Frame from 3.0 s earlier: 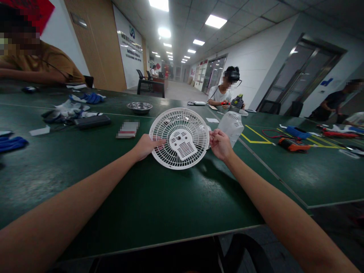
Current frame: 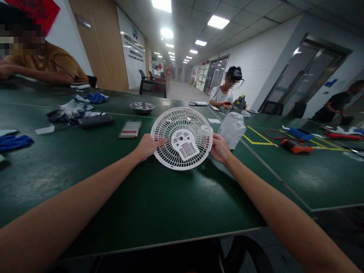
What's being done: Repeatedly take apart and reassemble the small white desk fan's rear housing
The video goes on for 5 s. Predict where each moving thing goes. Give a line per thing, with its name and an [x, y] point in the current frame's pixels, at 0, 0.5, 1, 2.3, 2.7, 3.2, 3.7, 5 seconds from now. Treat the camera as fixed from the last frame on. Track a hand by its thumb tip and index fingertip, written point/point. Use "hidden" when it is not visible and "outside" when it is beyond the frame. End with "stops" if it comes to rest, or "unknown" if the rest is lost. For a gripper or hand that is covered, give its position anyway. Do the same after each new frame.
white desk fan grille with motor: [182, 139] [183, 138] [185, 136] [175, 150] [173, 148] [174, 151] [175, 155] [179, 151]
white vented motor cover: [205, 140] [206, 134] [206, 134] [191, 122] [186, 121] [183, 124] [184, 132] [184, 133]
left hand: [168, 140]/[166, 139] [167, 138]/[166, 139] [164, 138]/[166, 134] [164, 135]/[166, 136] [164, 132]/[167, 131] [163, 134]/[167, 130] [178, 151]/[178, 137] [178, 156]/[177, 125]
right hand: [207, 142]/[212, 139] [198, 140]/[195, 145] [199, 137]/[206, 129] [201, 133]/[205, 125] [193, 140]/[201, 123] [191, 144]/[197, 123] [191, 148]/[194, 124] [192, 151]/[194, 125]

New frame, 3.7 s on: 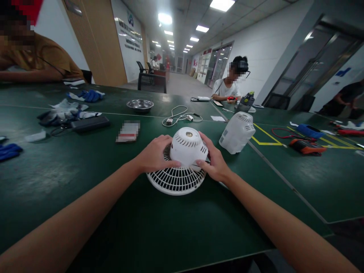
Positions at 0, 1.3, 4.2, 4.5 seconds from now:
white desk fan grille with motor: [177, 168] [182, 163] [186, 145] [186, 148]
white vented motor cover: [188, 148] [188, 149] [204, 139] [217, 131]
left hand: [181, 164]/[181, 145] [181, 169]/[179, 132] [173, 144]/[171, 144] [172, 146]/[171, 145]
right hand: [196, 161]/[199, 132] [196, 164]/[199, 133] [206, 142]/[204, 134] [214, 138]/[220, 125]

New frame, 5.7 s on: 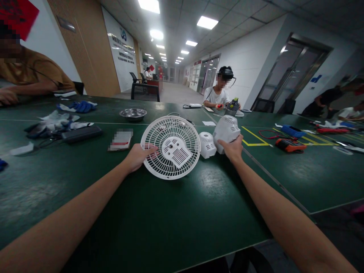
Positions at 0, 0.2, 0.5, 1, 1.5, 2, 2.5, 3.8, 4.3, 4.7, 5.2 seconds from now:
white desk fan grille with motor: [171, 147] [171, 148] [171, 147] [171, 147] [171, 147] [172, 147] [172, 148] [170, 164] stops
white vented motor cover: hidden hidden hidden hidden [232, 123] [231, 119] [202, 141] [194, 140] [197, 138] stops
stack of white motor covers: [226, 133] [232, 123] [213, 128] [227, 132] [226, 135] [221, 137] stops
right hand: [219, 140]/[235, 133] [223, 131]/[243, 125] [206, 138]/[224, 127] [222, 137]/[238, 129] [228, 133]/[242, 124] [226, 132]/[243, 121] [198, 148]/[206, 142] [185, 163]/[187, 144] [201, 143]/[206, 137] [212, 138]/[202, 140] [210, 137]/[199, 141]

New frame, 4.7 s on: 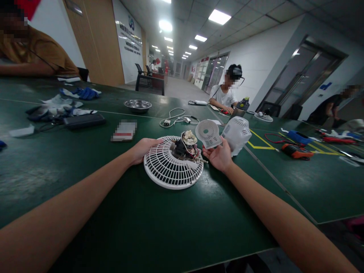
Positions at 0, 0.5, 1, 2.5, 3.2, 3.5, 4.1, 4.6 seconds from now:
white desk fan grille with motor: [174, 161] [174, 161] [175, 161] [176, 172] [176, 172] [176, 172] [176, 172] [183, 164]
white vented motor cover: [209, 134] [207, 135] [205, 135] [189, 148] stops
left hand: [163, 143]/[167, 144] [163, 143]/[165, 144] [166, 142]/[171, 137] [180, 163]/[182, 145] [180, 162]/[183, 145] [180, 162]/[182, 146] [181, 165]/[183, 144] [180, 162]/[183, 128]
right hand: [220, 137]/[209, 138] [219, 135]/[207, 138] [217, 137]/[207, 139] [193, 165]/[198, 134] [194, 166]/[199, 133] [193, 165]/[198, 132] [189, 165]/[198, 132] [196, 167]/[200, 134]

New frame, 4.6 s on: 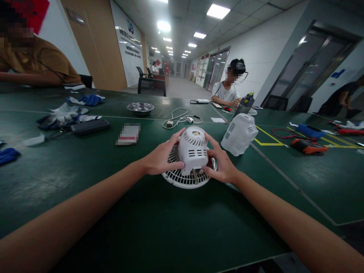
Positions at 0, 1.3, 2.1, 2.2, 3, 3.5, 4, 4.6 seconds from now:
white desk fan grille with motor: [187, 166] [187, 166] [183, 156] [184, 158] [190, 148] [181, 145] stops
white vented motor cover: [193, 149] [192, 150] [195, 141] [197, 141] [204, 143] [219, 143] [218, 147] [218, 147]
stack of white motor covers: [239, 134] [239, 134] [239, 134] [239, 134] [239, 134] [239, 134] [236, 129] [225, 123]
left hand: [185, 164]/[185, 129] [187, 175]/[188, 133] [167, 138]/[168, 134] [164, 135]/[166, 133] [175, 145]/[174, 143] [169, 143]/[167, 142] stops
right hand: [201, 168]/[204, 134] [199, 172]/[199, 136] [200, 161]/[208, 131] [200, 159]/[208, 132] [210, 142]/[207, 140] [217, 144]/[220, 134] [228, 142]/[243, 134] [216, 140]/[230, 131]

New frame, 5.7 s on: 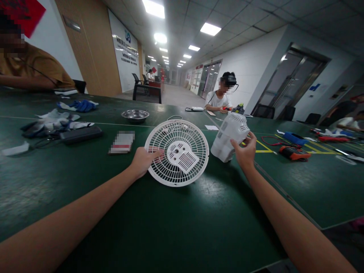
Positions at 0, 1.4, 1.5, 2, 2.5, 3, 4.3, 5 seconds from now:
white desk fan grille with motor: [177, 152] [177, 153] [177, 153] [177, 153] [178, 152] [182, 151] [173, 172] [173, 174]
white vented motor cover: [236, 128] [205, 144] [204, 145] [203, 147] [202, 146] hidden [204, 145] [187, 150]
left hand: [164, 152]/[163, 150] [164, 152]/[162, 149] [164, 152]/[162, 149] [164, 152]/[163, 149] [165, 151]/[163, 150] [151, 137]/[162, 146] [163, 151]/[164, 146] [163, 144]/[168, 146]
right hand: [232, 140]/[248, 131] [203, 153]/[214, 145] [202, 154]/[212, 146] [204, 154]/[209, 146] [199, 155]/[188, 162] [206, 154]/[204, 148] [209, 148]/[212, 141] [195, 163]/[203, 139]

